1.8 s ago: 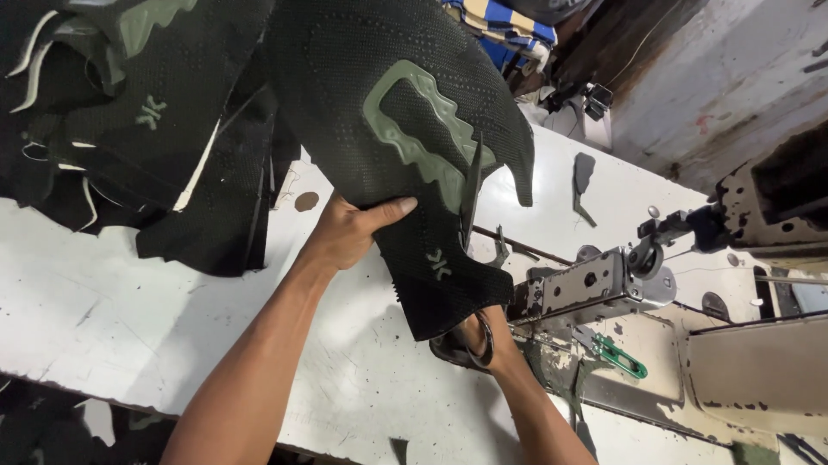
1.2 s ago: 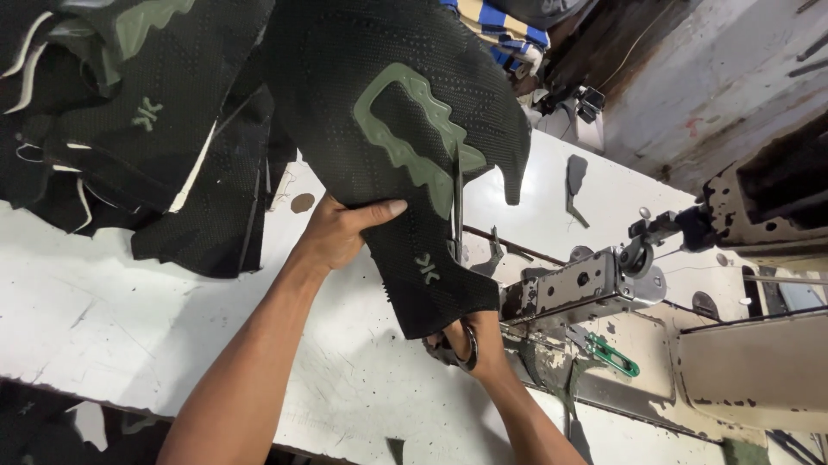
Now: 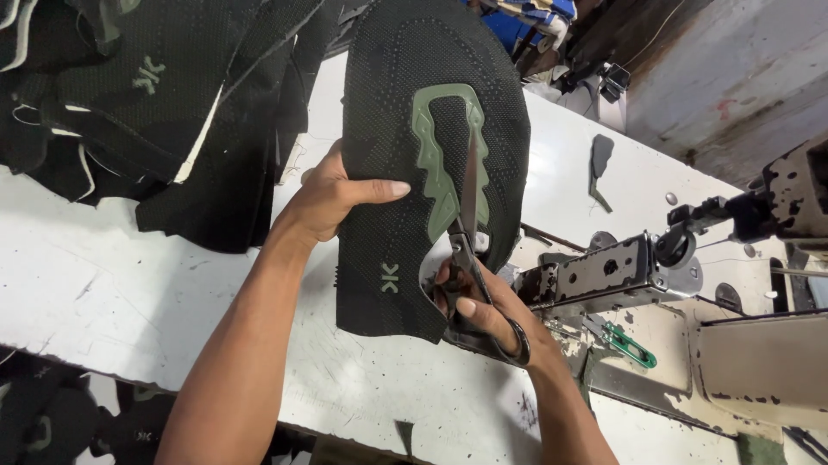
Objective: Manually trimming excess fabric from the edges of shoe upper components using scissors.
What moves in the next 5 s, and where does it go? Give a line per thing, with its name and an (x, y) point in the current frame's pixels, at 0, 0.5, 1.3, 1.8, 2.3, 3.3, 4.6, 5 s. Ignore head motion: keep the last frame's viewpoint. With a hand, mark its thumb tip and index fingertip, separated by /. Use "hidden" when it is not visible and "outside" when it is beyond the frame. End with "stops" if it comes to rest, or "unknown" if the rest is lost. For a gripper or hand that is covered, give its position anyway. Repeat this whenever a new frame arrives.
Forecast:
large metal scissors: (462, 248) (457, 255) (454, 255) (456, 250) (441, 251) (444, 247) (441, 240) (442, 230)
black shoe upper with green trim: (433, 161) (430, 162) (432, 185) (436, 177) (424, 177) stops
left hand: (399, 188)/(402, 149) (393, 179)/(400, 148) (395, 198)/(411, 163) (395, 198)/(410, 158) (393, 182)/(394, 166) (389, 189)/(393, 177) (397, 176)/(400, 161) (397, 180)/(397, 162)
right hand: (461, 306)/(443, 286) (448, 302)/(446, 302) (449, 299)/(445, 294) (442, 291)/(439, 282) (423, 289)/(419, 280) (432, 295)/(432, 286) (427, 288)/(411, 250) (435, 283)/(421, 259)

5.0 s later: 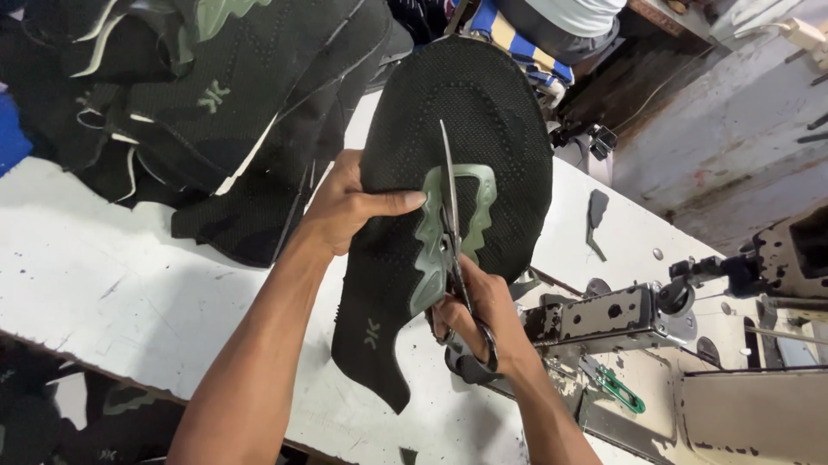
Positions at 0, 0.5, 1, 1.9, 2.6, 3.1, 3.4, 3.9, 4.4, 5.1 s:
large metal scissors: (453, 252) (445, 231) (452, 208) (477, 173) (472, 172) (447, 188) (458, 206) (430, 209) (441, 200) (432, 196)
black shoe upper with green trim: (442, 207) (431, 196) (439, 208) (476, 223) (483, 221) (477, 219) (484, 242) (465, 240) (459, 241) (452, 232)
left hand: (417, 204)/(418, 188) (407, 191)/(407, 174) (419, 204)/(419, 188) (440, 212)/(437, 181) (411, 197)/(408, 170) (385, 175)/(373, 137) (409, 198)/(407, 172) (394, 204)/(398, 169) (403, 206)/(410, 177) (404, 198)/(409, 169)
right hand: (446, 301)/(431, 279) (440, 285)/(434, 248) (422, 283)/(423, 246) (427, 269)/(424, 278) (433, 269)/(426, 277) (450, 278)/(451, 285) (430, 288)/(434, 297) (430, 304)/(429, 301) (407, 298)/(410, 306) (415, 293)/(417, 291)

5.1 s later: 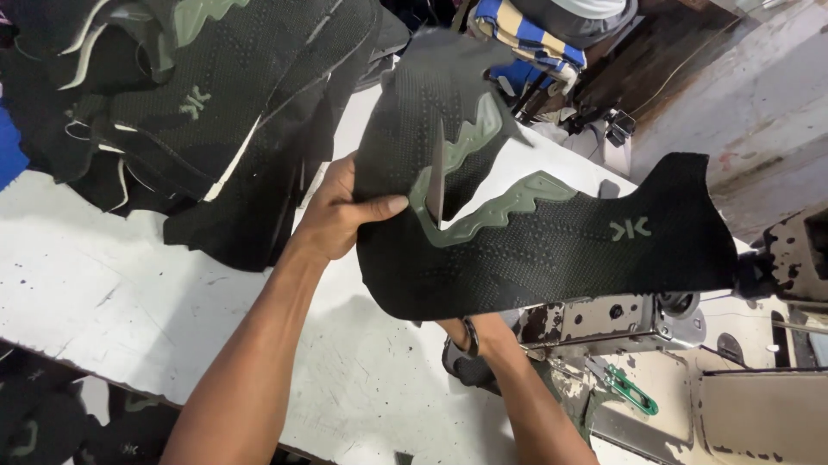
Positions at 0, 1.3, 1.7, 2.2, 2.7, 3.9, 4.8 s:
large metal scissors: (436, 200) (437, 209) (444, 211) (436, 212) (452, 194) (455, 205) (455, 221)
black shoe upper with green trim: (453, 239) (421, 236) (431, 224) (435, 210) (434, 201) (432, 200) (438, 216)
left hand: (402, 204)/(408, 174) (400, 213)/(409, 179) (418, 205)/(417, 177) (405, 187)/(409, 164) (421, 191)/(419, 182) (421, 199)/(419, 194) (414, 202)/(417, 181)
right hand: (418, 300)/(421, 298) (418, 300)/(420, 291) (417, 300)/(418, 293) (433, 315)/(427, 309) (429, 297)/(431, 294) (436, 308)/(435, 286) (440, 315)/(440, 296)

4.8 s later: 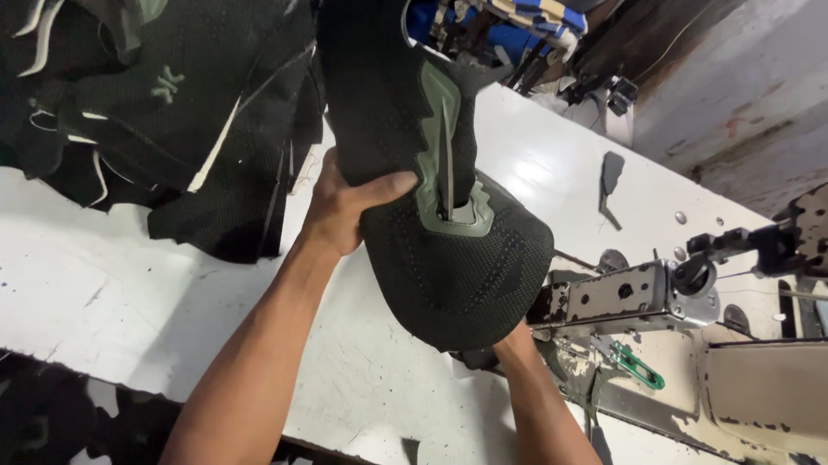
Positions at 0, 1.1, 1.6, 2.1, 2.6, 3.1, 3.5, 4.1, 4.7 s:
large metal scissors: (446, 196) (453, 188) (448, 192) (462, 207) (464, 214) (470, 222) (464, 220) (483, 340) (501, 274)
black shoe upper with green trim: (427, 194) (423, 189) (413, 193) (424, 198) (426, 199) (431, 204) (428, 201) (415, 177) (410, 213)
left hand: (400, 181)/(403, 157) (396, 167)/(388, 143) (390, 171)/(389, 137) (401, 182)/(394, 140) (395, 176)/(392, 143) (399, 181)/(391, 137) (397, 181)/(393, 131) (376, 145)/(376, 107) (393, 165)/(402, 129)
right hand: (436, 295)/(435, 275) (458, 333)/(456, 318) (456, 331)/(453, 316) (460, 327)/(458, 313) (489, 355)/(486, 341) (501, 366)/(497, 353) (449, 304)/(446, 292) (483, 334)/(471, 334) (503, 333)/(486, 322)

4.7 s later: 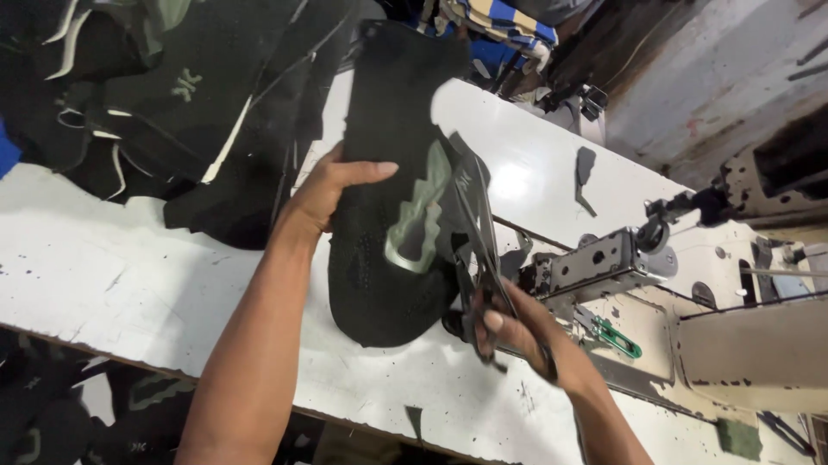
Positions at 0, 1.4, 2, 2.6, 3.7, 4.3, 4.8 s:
large metal scissors: (486, 265) (455, 251) (421, 211) (438, 229) (455, 298) (475, 298) (472, 292)
black shoe upper with green trim: (401, 213) (398, 227) (390, 217) (385, 216) (440, 110) hidden hidden
black shoe upper with green trim: (188, 28) (188, 28) (188, 28) (188, 28) (188, 28) (188, 28) outside
left hand: (384, 168)/(391, 139) (394, 190)/(396, 165) (379, 169)/(366, 181) (378, 179)/(383, 161) (420, 89)/(391, 74) (255, 28)/outside outside
right hand: (490, 316)/(476, 313) (445, 286)/(444, 296) (414, 230)/(410, 247) (448, 251)/(428, 274) (437, 329)/(431, 334) (451, 324)/(445, 327) unknown

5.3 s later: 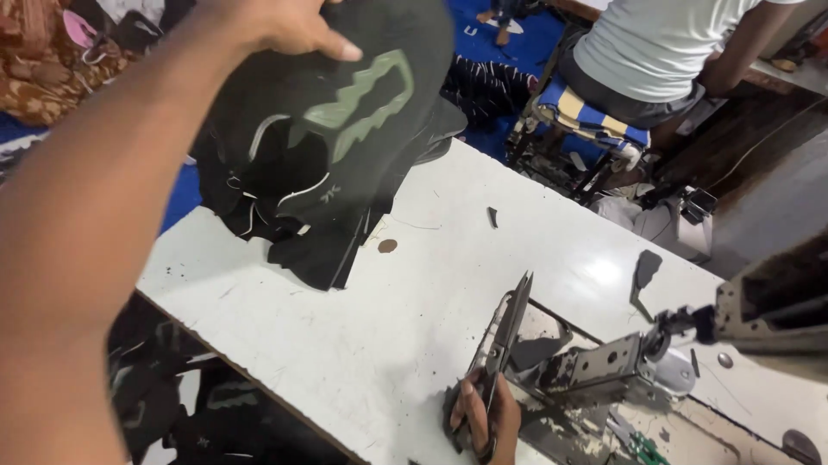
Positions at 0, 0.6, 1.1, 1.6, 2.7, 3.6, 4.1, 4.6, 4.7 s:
large metal scissors: (495, 355) (518, 357) (538, 391) (555, 419) (475, 324) (502, 273) (511, 274) (488, 284) (478, 287)
black shoe upper with green trim: (343, 110) (491, 227) (499, 219) (509, 215) (452, 188) (461, 191) (463, 192) (451, 193) (451, 199)
left hand: (355, 54)/(331, 23) (444, 234)/(460, 221) (461, 232)/(476, 215) (460, 236)/(476, 223) (440, 233)/(445, 209) (447, 242)/(451, 223) (449, 247)/(455, 230) (434, 241)/(442, 222) (426, 240)/(438, 217)

